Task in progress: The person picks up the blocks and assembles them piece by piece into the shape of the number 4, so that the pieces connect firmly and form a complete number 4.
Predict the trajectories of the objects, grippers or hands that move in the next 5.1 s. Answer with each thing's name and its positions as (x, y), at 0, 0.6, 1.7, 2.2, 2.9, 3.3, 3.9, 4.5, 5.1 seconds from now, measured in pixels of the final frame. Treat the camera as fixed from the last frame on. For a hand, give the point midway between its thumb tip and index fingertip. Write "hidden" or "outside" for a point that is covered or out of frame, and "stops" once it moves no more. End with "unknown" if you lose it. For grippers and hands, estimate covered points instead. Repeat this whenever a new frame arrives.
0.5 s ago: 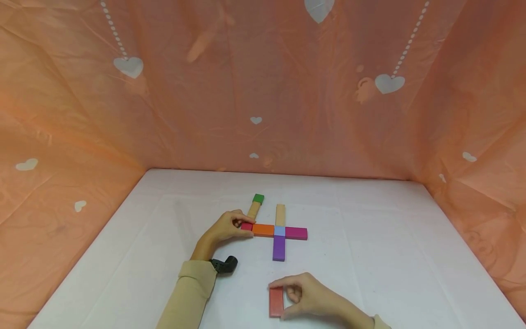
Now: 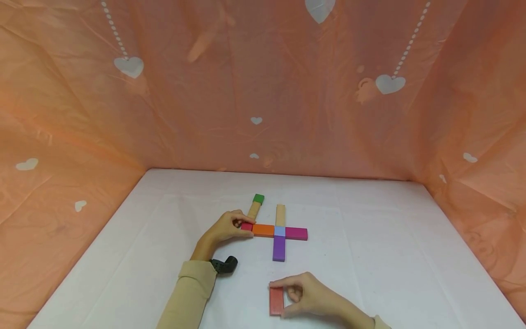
red rectangular block: (276, 300) (277, 296) (277, 293) (278, 291) (278, 287) (279, 285) (278, 283) stops

